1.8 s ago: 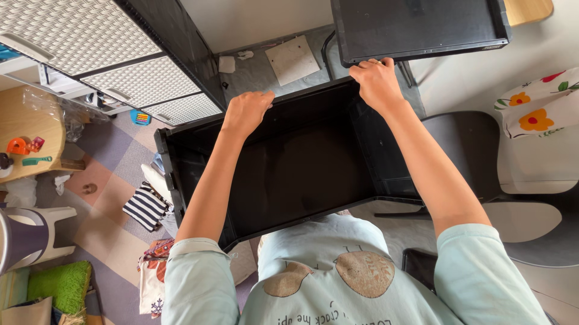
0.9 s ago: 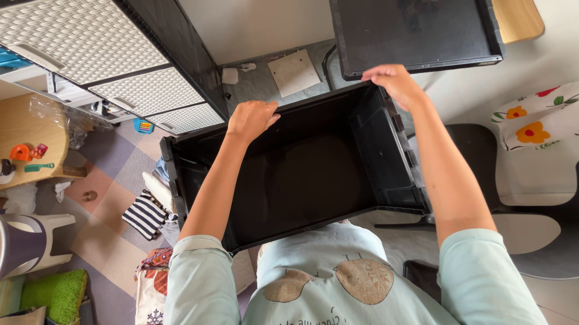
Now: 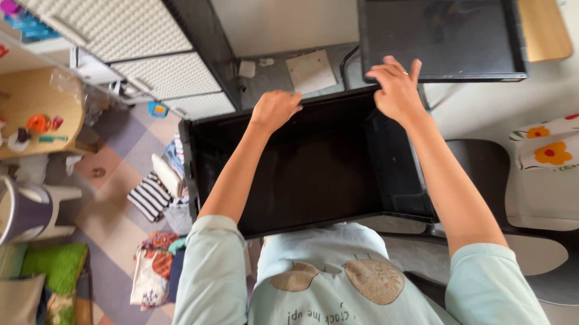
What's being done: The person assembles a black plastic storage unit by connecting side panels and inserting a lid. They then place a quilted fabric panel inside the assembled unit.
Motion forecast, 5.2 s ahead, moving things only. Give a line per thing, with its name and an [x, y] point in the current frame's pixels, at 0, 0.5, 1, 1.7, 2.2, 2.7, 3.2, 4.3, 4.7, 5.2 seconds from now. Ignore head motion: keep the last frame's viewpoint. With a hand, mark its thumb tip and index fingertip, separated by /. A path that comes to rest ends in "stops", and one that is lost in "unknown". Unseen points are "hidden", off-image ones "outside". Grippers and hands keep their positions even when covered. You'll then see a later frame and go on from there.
long black plastic panel: [291, 117] [291, 120] [305, 129] [306, 121] [306, 123] [305, 123] [303, 124] [308, 126] [294, 115] [296, 121]
left hand: [299, 109]/[291, 103] [224, 123]/[219, 105] [198, 142]/[189, 120] [197, 141]/[191, 123] [199, 141]/[191, 123] [194, 144]/[188, 126] [195, 142]/[189, 122] [205, 141]/[195, 120] [255, 116]/[252, 109] [279, 107]/[284, 103]
right hand: [381, 88]/[370, 78] [330, 96]/[329, 95] [223, 130]/[217, 122] [227, 110]/[227, 111] [233, 118]/[227, 120] [233, 118]/[225, 119] [228, 121]/[222, 123] [237, 124]/[226, 121] [332, 113]/[333, 89] [403, 111]/[411, 85]

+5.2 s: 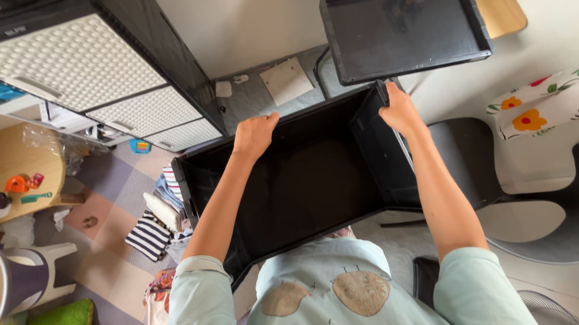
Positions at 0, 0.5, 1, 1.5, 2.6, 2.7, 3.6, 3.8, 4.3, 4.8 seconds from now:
long black plastic panel: [285, 135] [281, 143] [279, 141] [273, 145] [277, 136] [275, 136] [270, 146] [271, 146] [272, 147] [276, 138]
left hand: [266, 125]/[270, 120] [354, 95]/[344, 102] [366, 87]/[353, 100] [343, 98]/[336, 101] [192, 175]/[180, 153] [190, 177]/[181, 153] [191, 174]/[182, 155] [187, 177]/[180, 158] [190, 177]/[181, 155] [193, 176]/[185, 156]
right hand: [386, 109]/[389, 84] [372, 102]/[380, 85] [380, 105]/[379, 90] [369, 97]/[366, 79] [235, 135]/[243, 134] [235, 137]/[242, 134] [172, 147]/[188, 145] [182, 147]/[201, 152] [179, 146]/[198, 151] [175, 143]/[191, 148]

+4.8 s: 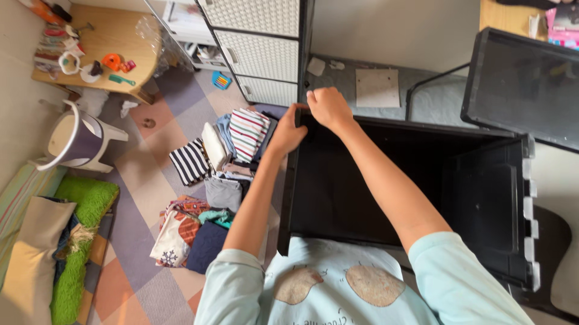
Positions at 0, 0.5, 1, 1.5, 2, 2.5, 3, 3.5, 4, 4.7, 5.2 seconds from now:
black plastic lid: [531, 88] [531, 88] [531, 88] [531, 88] [534, 99] [551, 98] outside [500, 124] [399, 173] [383, 185] [384, 189]
left hand: [304, 128]/[307, 106] [341, 121]/[354, 99] [458, 122]/[471, 113] [504, 124]/[498, 118] [501, 128]/[485, 131] [512, 120]/[492, 114] [514, 109]/[490, 109] [401, 159]/[385, 159] [315, 210]/[316, 209] [303, 218]/[304, 213] [301, 217]/[301, 212]
right hand: [308, 90]/[315, 102] [385, 100]/[385, 103] [548, 124]/[534, 127] [510, 144]/[498, 150] [535, 136]/[518, 138] [559, 138]/[552, 141] outside outside/[576, 191] [473, 254]/[458, 235] [454, 256]/[441, 241] [456, 258]/[442, 241]

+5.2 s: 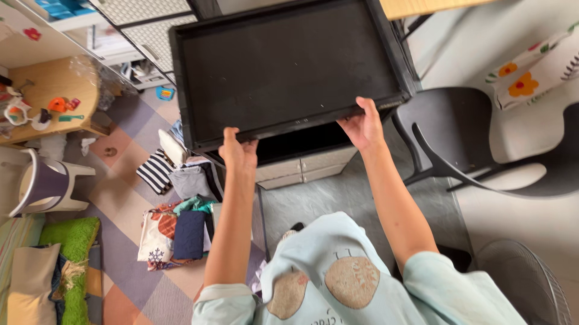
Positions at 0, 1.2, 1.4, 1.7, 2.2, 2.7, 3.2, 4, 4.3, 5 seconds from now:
black plastic lid: [288, 70] [306, 72] [306, 72] [306, 69] [301, 62] [282, 77] [282, 90] [291, 80] [290, 82] [305, 70]
left hand: [235, 129]/[238, 129] [314, 131]/[319, 134] [381, 110]/[379, 108] [424, 99]/[414, 85] [413, 89]/[400, 73] outside outside/[358, 6] outside outside [316, 54]/[294, 33]
right hand: [360, 96]/[349, 93] [404, 111]/[397, 124] [446, 79]/[442, 87] [425, 84]/[418, 81] [414, 66]/[405, 70] [382, 6]/[377, 12] [374, 2]/[368, 10] outside outside [370, 51]/[368, 25]

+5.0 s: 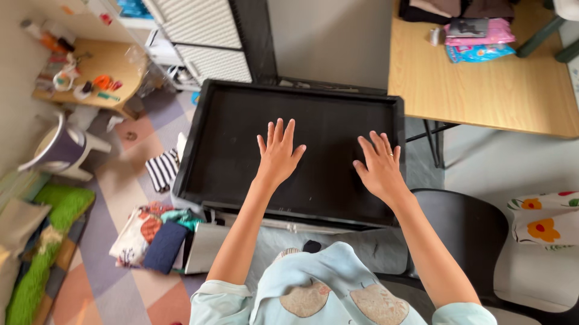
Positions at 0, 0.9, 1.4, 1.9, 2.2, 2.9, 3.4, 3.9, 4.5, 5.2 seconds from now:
black plastic lid: [294, 152] [307, 133] [300, 126] [291, 127] [306, 130] [304, 148] [329, 179] [334, 184] [340, 191] [335, 190]
black plastic storage cabinet: [294, 185] [294, 185] [294, 185] [294, 185] [280, 187] [285, 201] [313, 210] [305, 212] [299, 224] [300, 220]
left hand: [303, 147]/[290, 120] [190, 172]/[195, 166] [204, 163]/[207, 151] [200, 164]/[204, 149] [197, 163]/[202, 158] [198, 190]/[205, 183] [260, 248]/[253, 234] [262, 245]/[263, 248] [237, 159]/[233, 145] [241, 160]/[251, 158]
right hand: [357, 162]/[362, 137] [233, 167]/[230, 148] [189, 144]/[193, 125] [193, 150]/[191, 145] [248, 171]/[258, 160] [295, 194]/[317, 175] [361, 212]/[389, 183] [345, 234]/[346, 217] [267, 215]/[268, 200] [257, 138]/[273, 120]

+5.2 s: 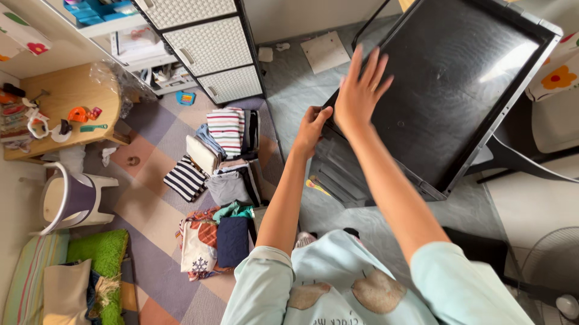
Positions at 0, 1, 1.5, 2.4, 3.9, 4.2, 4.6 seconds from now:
black plastic lid: [443, 90] [434, 93] [425, 87] [417, 87] [424, 86] [420, 84] [397, 83]
black plastic storage cabinet: [398, 144] [394, 149] [390, 149] [378, 152] [390, 144] [382, 140] [368, 130]
left hand: [328, 109]/[324, 110] [322, 112]/[324, 106] [346, 125]/[307, 128] [321, 121]/[305, 107] [327, 115]/[305, 111] [349, 131]/[304, 124] [314, 106]/[279, 95]
right hand: [343, 77]/[363, 47] [341, 125]/[348, 110] [438, 157]/[446, 144] [390, 142]/[427, 118] [436, 112]/[460, 90] [451, 131]/[454, 126] [420, 127]/[424, 123]

